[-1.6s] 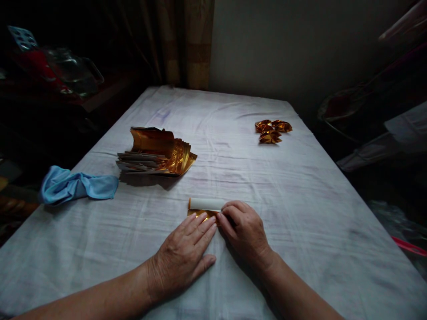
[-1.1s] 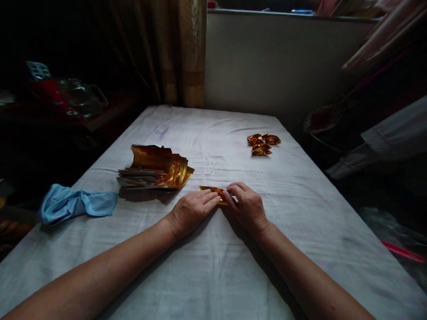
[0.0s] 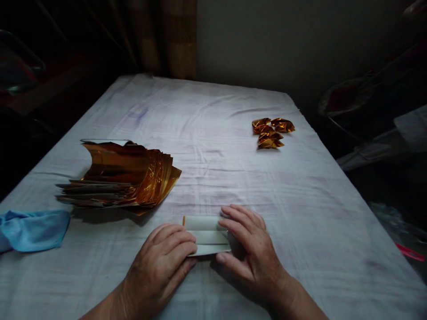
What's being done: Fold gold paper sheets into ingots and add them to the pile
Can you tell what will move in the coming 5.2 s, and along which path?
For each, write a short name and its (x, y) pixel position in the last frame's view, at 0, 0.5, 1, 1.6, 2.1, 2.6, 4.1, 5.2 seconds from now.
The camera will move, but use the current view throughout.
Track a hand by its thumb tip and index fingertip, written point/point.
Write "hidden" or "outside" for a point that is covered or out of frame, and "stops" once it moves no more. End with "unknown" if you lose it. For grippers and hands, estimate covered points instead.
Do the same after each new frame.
gold foil paper sheet with white backing: (207, 236) (206, 234) (204, 237) (200, 230) (205, 238) (209, 241) (199, 242) (200, 242)
left hand: (190, 255)/(198, 250) (185, 247)/(196, 233) (206, 284)/(218, 258) (196, 262)/(214, 245) (206, 284)/(217, 255) (212, 292)/(220, 259) (203, 288)/(214, 263) (186, 279)/(197, 262)
right hand: (219, 247)/(218, 226) (223, 237)/(222, 243) (220, 234)/(221, 241) (216, 219)/(216, 228) (235, 243)/(231, 231) (238, 247)/(232, 233) (222, 237)/(222, 240) (215, 247)/(213, 245)

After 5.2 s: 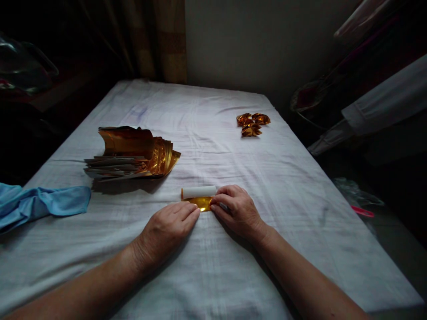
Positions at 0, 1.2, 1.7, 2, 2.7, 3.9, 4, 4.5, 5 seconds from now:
gold foil paper sheet with white backing: (200, 199) (199, 198) (197, 199) (197, 198) (196, 198) (198, 198) (198, 199) (197, 199) (208, 195)
left hand: (192, 216)/(199, 213) (184, 209)/(191, 208) (186, 211)/(195, 207) (187, 215)/(197, 207) (197, 226)/(197, 207) (196, 226)/(198, 207) (197, 226)/(199, 207) (185, 233)/(186, 210) (167, 224)/(167, 201)
right hand: (212, 204)/(210, 204) (213, 205)/(209, 203) (211, 205)/(205, 201) (210, 204)/(203, 201) (202, 204)/(209, 206) (220, 208)/(212, 197) (207, 221)/(200, 201) (205, 227)/(202, 200) (217, 220)/(212, 196)

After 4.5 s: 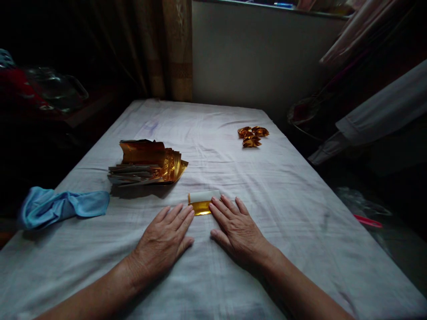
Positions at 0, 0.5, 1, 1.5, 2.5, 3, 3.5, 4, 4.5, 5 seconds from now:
gold foil paper sheet with white backing: (204, 204) (214, 201) (216, 200) (214, 197) (215, 196) (214, 193) (215, 193) stops
left hand: (194, 235)/(194, 214) (178, 227)/(177, 206) (211, 214)/(216, 208) (208, 209)/(212, 206) (201, 207)/(206, 200) (207, 208)/(210, 203) (212, 204)/(209, 204) (207, 203)/(206, 202) (207, 202)/(206, 203) (206, 206)/(211, 199)
right hand: (211, 231)/(208, 205) (223, 225)/(218, 202) (222, 219)/(217, 199) (212, 223)/(209, 201) (212, 228)/(206, 207) (221, 212)/(224, 194) (219, 209)/(212, 200) (216, 201)/(216, 206) (217, 198)/(217, 203) (216, 196)/(219, 201)

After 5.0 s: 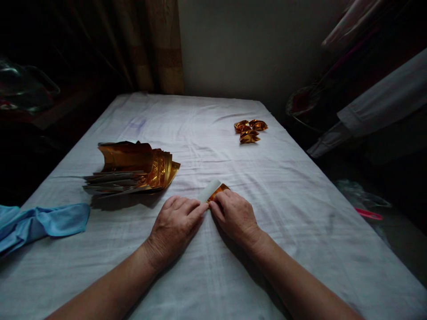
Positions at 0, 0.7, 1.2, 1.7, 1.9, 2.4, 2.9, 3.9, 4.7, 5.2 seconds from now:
gold foil paper sheet with white backing: (211, 195) (210, 194) (210, 195) (210, 195) (211, 195) (211, 195) (213, 194) (214, 209) stops
left hand: (201, 215)/(207, 206) (203, 217)/(208, 207) (202, 217)/(208, 207) (203, 217)/(208, 209) (202, 217)/(207, 209) (201, 218)/(206, 210) (202, 217)/(205, 211) (203, 213)/(196, 213) (212, 225)/(216, 220) (213, 228)/(221, 219)
right hand: (212, 201)/(215, 206) (212, 200)/(215, 206) (212, 201)/(216, 206) (216, 202)/(217, 206) (215, 202)/(217, 206) (219, 204)/(218, 205) (215, 207)/(207, 200) (230, 217)/(221, 212) (227, 219)/(220, 215) (229, 223)/(220, 215)

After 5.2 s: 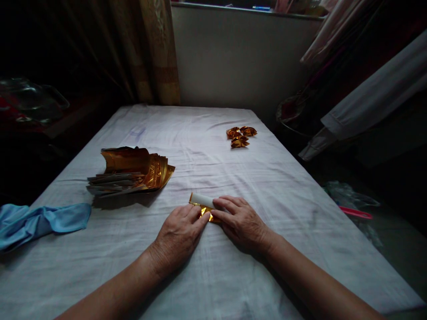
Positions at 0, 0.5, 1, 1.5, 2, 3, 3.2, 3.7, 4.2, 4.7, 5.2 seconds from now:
left hand: (204, 223)/(211, 215) (204, 228)/(212, 215) (203, 229)/(213, 214) (203, 230)/(213, 215) (203, 229)/(213, 213) (204, 229)/(212, 214) (204, 228)/(212, 214) (203, 229)/(211, 216) (204, 228)/(212, 220) (201, 228)/(208, 221) (191, 214)/(200, 208)
right hand: (219, 219)/(210, 212) (219, 212)/(218, 212) (215, 209)/(217, 210) (220, 207)/(218, 208) (220, 207)/(219, 209) (217, 210)/(216, 209) (220, 209)/(215, 209) (217, 210)/(215, 209) (217, 210)/(215, 209) (217, 210)/(213, 208) (214, 218)/(206, 213)

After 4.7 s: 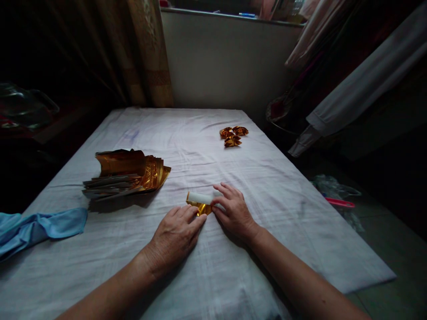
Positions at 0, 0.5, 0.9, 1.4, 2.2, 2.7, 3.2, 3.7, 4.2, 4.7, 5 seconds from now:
gold foil paper sheet with white backing: (200, 204) (200, 205) (200, 206) (203, 208) (204, 203) (206, 203) (201, 204) (203, 203) (203, 203) (207, 209) (211, 209)
left hand: (198, 225)/(205, 219) (188, 212)/(197, 207) (190, 205)/(192, 205) (194, 207)/(192, 210) (197, 206)/(200, 204) (188, 209)/(194, 207) (188, 214)/(195, 208) (199, 214)/(203, 206) (189, 231)/(195, 208) (196, 211)/(194, 209) (198, 213)/(202, 207)
right hand: (213, 207)/(209, 206) (211, 215)/(203, 211) (212, 216)/(204, 210) (212, 209)/(210, 210) (209, 207)/(206, 199) (215, 223)/(213, 200) (201, 228)/(199, 203) (210, 226)/(207, 202) (211, 227)/(208, 203) (220, 216)/(218, 200) (224, 216)/(220, 199)

